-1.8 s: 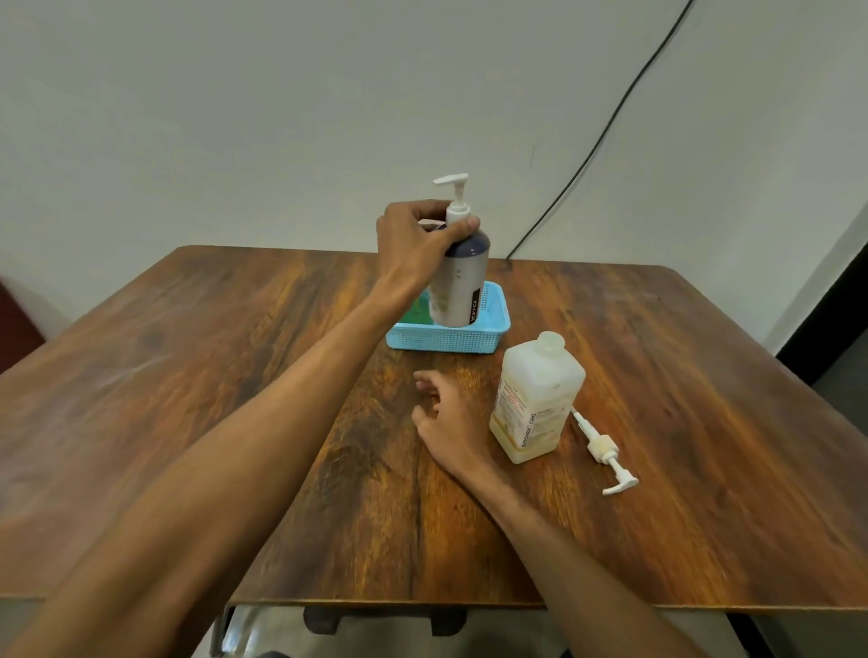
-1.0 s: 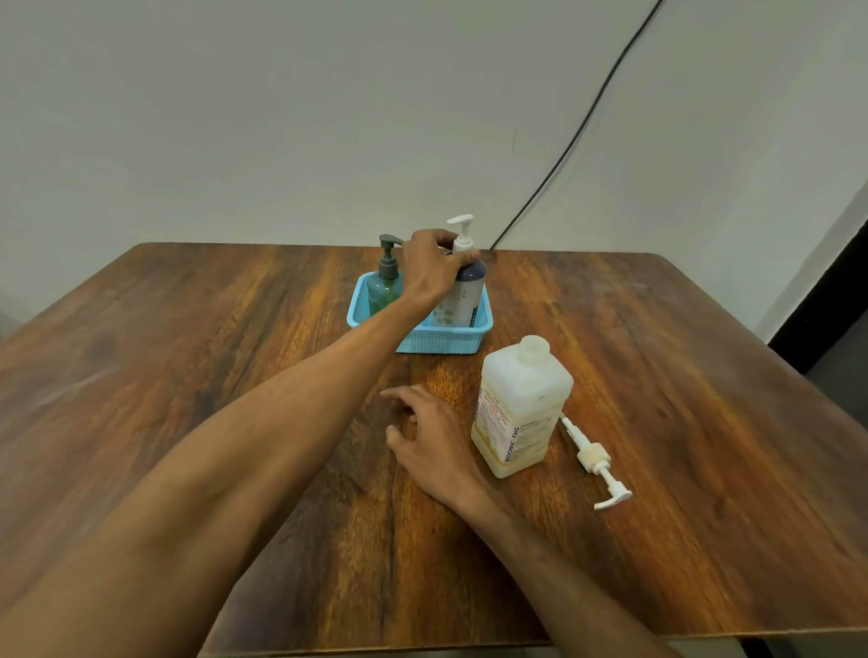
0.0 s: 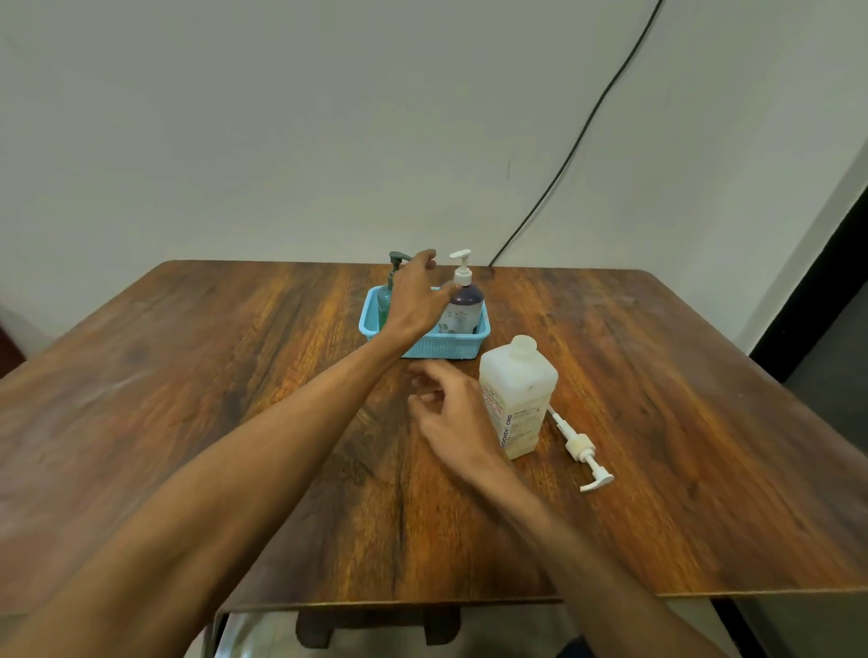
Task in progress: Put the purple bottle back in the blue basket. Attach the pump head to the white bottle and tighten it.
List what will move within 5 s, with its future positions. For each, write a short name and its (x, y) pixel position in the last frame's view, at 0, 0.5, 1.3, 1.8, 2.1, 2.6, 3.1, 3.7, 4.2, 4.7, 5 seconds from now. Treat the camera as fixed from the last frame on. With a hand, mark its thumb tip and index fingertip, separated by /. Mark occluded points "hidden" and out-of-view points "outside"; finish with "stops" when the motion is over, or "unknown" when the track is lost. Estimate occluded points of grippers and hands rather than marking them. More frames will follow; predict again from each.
purple pump bottle: (462, 308) (462, 308) (461, 301) (456, 278) (456, 269) stops
blue plastic basket: (429, 338) (429, 338) (429, 318) (427, 296) (415, 299) stops
white square bottle: (517, 397) (517, 397) (517, 397) (517, 397) (517, 397) (517, 397) (518, 401) (406, 351) (364, 349) stops
white pump head: (580, 448) (580, 448) (580, 448) (580, 448) (580, 448) (580, 448) (579, 441) (570, 345) (481, 308) (400, 295) (395, 298)
left hand: (461, 281)/(432, 251) (383, 251)/(380, 241) (371, 313)/(379, 313) (377, 291)/(381, 287) (379, 286)/(359, 271) (430, 366)/(423, 326) (539, 440)/(503, 354) (411, 377)/(388, 310) (366, 373)/(346, 308) (367, 376)/(347, 305) (378, 375)/(353, 300)
right hand: (415, 392)/(404, 359) (487, 266)/(480, 255) (482, 323)/(475, 312) (474, 301)/(471, 291) (485, 296)/(494, 281) (524, 348)/(528, 328) (554, 446)/(573, 422) (556, 361)/(560, 337) (472, 324)/(473, 286) (392, 325)/(400, 289) (391, 329)/(392, 293)

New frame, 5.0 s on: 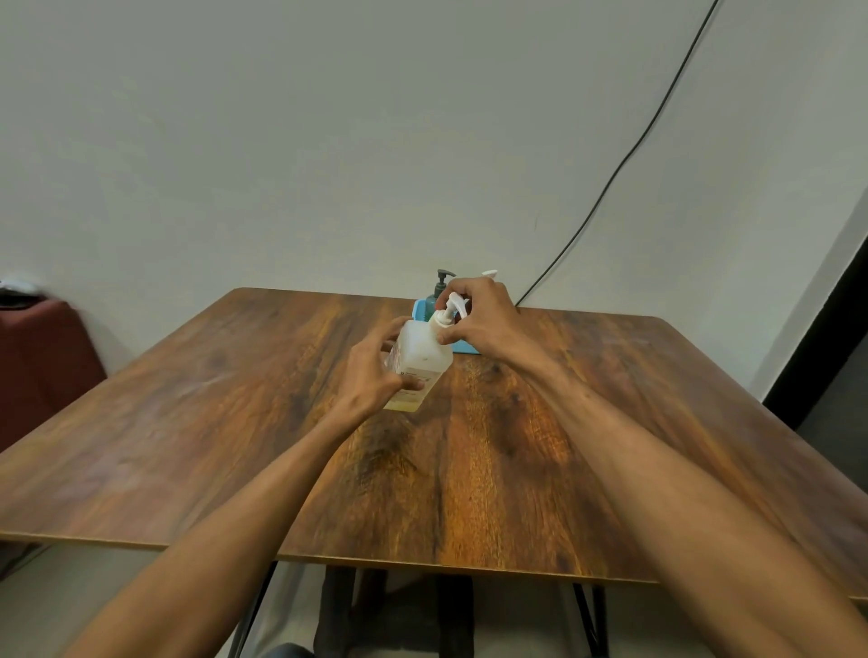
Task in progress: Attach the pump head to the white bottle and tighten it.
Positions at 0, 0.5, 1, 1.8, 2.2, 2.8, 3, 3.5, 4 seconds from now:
white square bottle: (416, 364) (430, 377) (437, 391) (445, 400) stops
white pump head: (445, 317) (449, 326) (457, 332) (462, 340) (461, 345) (454, 346) stops
left hand: (424, 381)/(408, 320) (437, 394)/(421, 334) (442, 405)/(426, 344) (451, 416)/(430, 354) (451, 417)/(428, 356) stops
right hand: (439, 343)/(441, 315) (434, 344)/(453, 327) (431, 348)/(445, 320) (441, 362)/(460, 341) (438, 366)/(462, 350) (435, 366)/(454, 345) (440, 359)/(452, 338) (440, 359)/(448, 338) (434, 365)/(452, 342)

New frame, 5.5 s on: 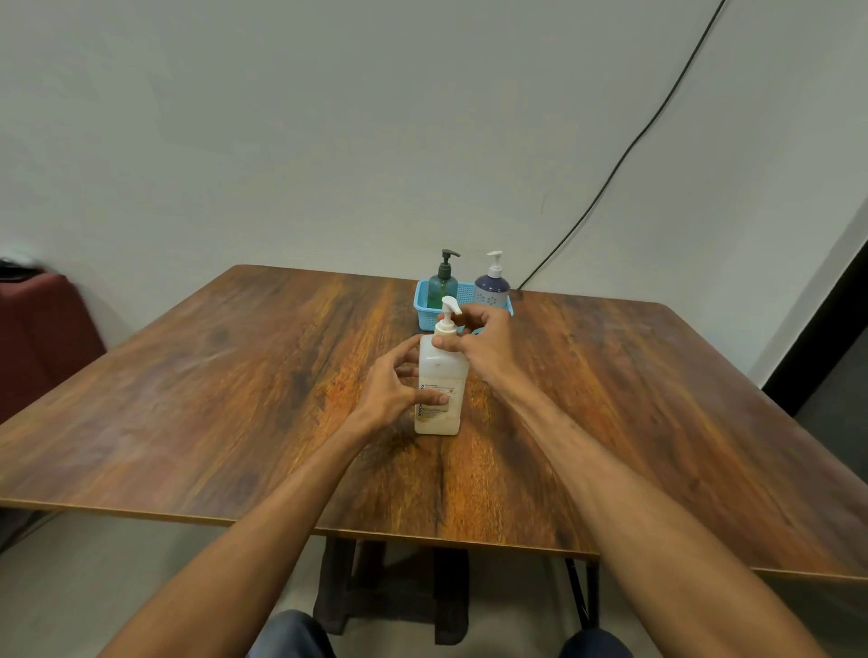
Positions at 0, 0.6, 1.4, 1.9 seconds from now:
white square bottle: (441, 383) (449, 371) (660, 253) (674, 287)
white pump head: (446, 323) (455, 319) (669, 225) (678, 267)
left hand: (447, 397)/(428, 338) (444, 393)/(436, 334) (667, 265)/(641, 240) (670, 302)/(656, 281)
right hand: (433, 337)/(444, 314) (451, 396)/(462, 343) (658, 267)/(662, 231) (675, 297)/(680, 256)

